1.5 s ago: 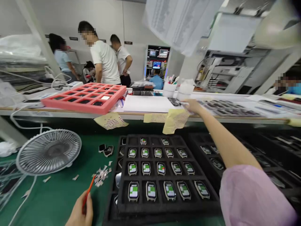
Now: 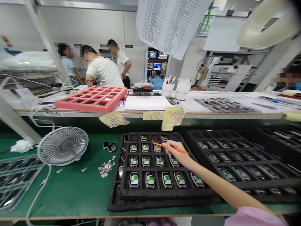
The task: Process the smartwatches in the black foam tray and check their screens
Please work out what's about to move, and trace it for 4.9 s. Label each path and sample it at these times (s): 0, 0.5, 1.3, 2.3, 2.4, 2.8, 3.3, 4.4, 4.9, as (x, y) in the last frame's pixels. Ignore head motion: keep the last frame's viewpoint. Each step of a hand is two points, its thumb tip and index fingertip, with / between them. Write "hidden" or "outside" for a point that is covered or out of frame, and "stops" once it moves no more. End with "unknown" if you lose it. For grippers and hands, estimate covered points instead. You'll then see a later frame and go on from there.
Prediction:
orange stick tool: (170, 148) (172, 139) hidden (167, 134) (167, 135) (167, 136) (168, 136) (169, 139) (171, 140)
silver smartwatch body: (144, 137) (144, 137) (146, 138) (151, 139) stops
silver smartwatch body: (164, 137) (164, 137) (164, 138) (161, 138) (161, 139) (160, 139) (161, 140) (160, 141) (163, 143)
right hand: (164, 143)/(168, 153) (168, 137)/(166, 141) (162, 132)/(161, 135) (162, 139)/(160, 135) (162, 137)/(160, 136) (162, 140)/(160, 136) (163, 139)/(160, 136) (162, 145)/(159, 137) (163, 144)/(161, 139)

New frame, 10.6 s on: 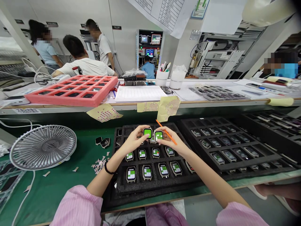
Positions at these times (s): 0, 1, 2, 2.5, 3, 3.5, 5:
orange stick tool: (166, 132) (167, 132) (166, 142) (167, 144) (179, 155) (185, 164) (181, 166)
silver smartwatch body: (148, 133) (147, 132) (152, 145) (153, 147) (146, 159) (147, 163) (147, 163)
silver smartwatch body: (159, 136) (159, 134) (157, 145) (158, 147) (150, 159) (152, 163) (152, 162)
left hand: (150, 135)/(150, 128) (150, 138)/(149, 127) (153, 150)/(157, 137) (155, 152)/(159, 140) (146, 164)/(152, 151) (148, 169)/(151, 154) (149, 169)/(152, 154)
right hand: (157, 140)/(156, 133) (157, 139)/(157, 131) (157, 146)/(150, 139) (156, 151)/(153, 140) (170, 153)/(163, 146) (178, 162)/(164, 166) (174, 161)/(163, 167)

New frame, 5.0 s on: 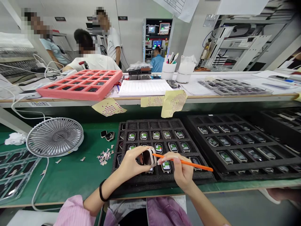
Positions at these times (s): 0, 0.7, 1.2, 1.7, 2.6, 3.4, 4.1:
orange stick tool: (183, 162) (168, 154) (173, 149) (147, 122) (146, 131) (155, 125) (159, 133)
silver smartwatch body: (147, 158) (147, 152) (141, 141) (129, 127) stops
silver smartwatch body: (154, 156) (152, 151) (159, 147) (141, 126) stops
silver smartwatch body: (144, 135) (144, 135) (144, 135) (144, 135) (142, 137) (144, 129) (149, 137)
left hand: (150, 163)/(153, 148) (156, 158)/(154, 144) (144, 146)/(141, 133) (134, 128)/(135, 122) (135, 137)/(134, 133) (135, 138)/(134, 126) (138, 136)/(139, 132)
right hand: (175, 157)/(163, 162) (156, 150)/(166, 154) (162, 144)/(171, 150) (142, 122)/(146, 123) (143, 129)/(142, 133) (145, 124)/(141, 124) (149, 134)/(146, 131)

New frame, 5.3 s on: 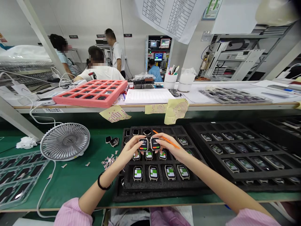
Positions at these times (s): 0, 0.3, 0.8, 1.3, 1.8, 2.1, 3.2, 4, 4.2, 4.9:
left hand: (143, 141)/(145, 137) (142, 142)/(144, 136) (145, 143)/(144, 136) (144, 142)/(145, 137) (145, 145)/(144, 140) (144, 141)/(145, 143) (144, 143)/(142, 143) (142, 142)/(144, 143) (145, 146)/(145, 140) (146, 145)/(146, 142)
right hand: (156, 140)/(153, 138) (157, 141)/(153, 139) (154, 147)/(152, 138) (154, 144)/(152, 139) (154, 145)/(152, 139) (154, 140)/(153, 141) (153, 143)/(152, 139) (153, 148)/(151, 140) stops

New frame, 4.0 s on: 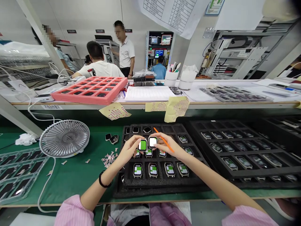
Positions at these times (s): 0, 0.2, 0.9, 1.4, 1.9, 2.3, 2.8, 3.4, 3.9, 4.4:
orange stick tool: (164, 139) (164, 139) (165, 139) (167, 137) (166, 138) (166, 138) (169, 140) (175, 142) (174, 142) (171, 140)
silver smartwatch body: (142, 145) (145, 143) (144, 145) (144, 144) (144, 141) (144, 140) (155, 142) (157, 144) (157, 144) (156, 142)
silver smartwatch body: (153, 142) (153, 141) (155, 141) (159, 141) (156, 140) (156, 141) (161, 141) stops
left hand: (142, 139)/(144, 140) (145, 144)/(145, 138) (146, 142)/(146, 140) (147, 144)/(147, 140) (148, 148)/(144, 135) (149, 147)/(145, 133) (157, 148)/(159, 137) (161, 148)/(163, 137) (157, 147)/(164, 136) (158, 147)/(162, 134)
right hand: (153, 145)/(151, 137) (154, 145)/(152, 137) (154, 145)/(153, 137) (155, 136)/(156, 137) (154, 145)/(154, 137) (154, 142)/(154, 136) (159, 137)/(155, 135) (163, 145)/(157, 137) (160, 145)/(157, 136) (164, 137)/(157, 131)

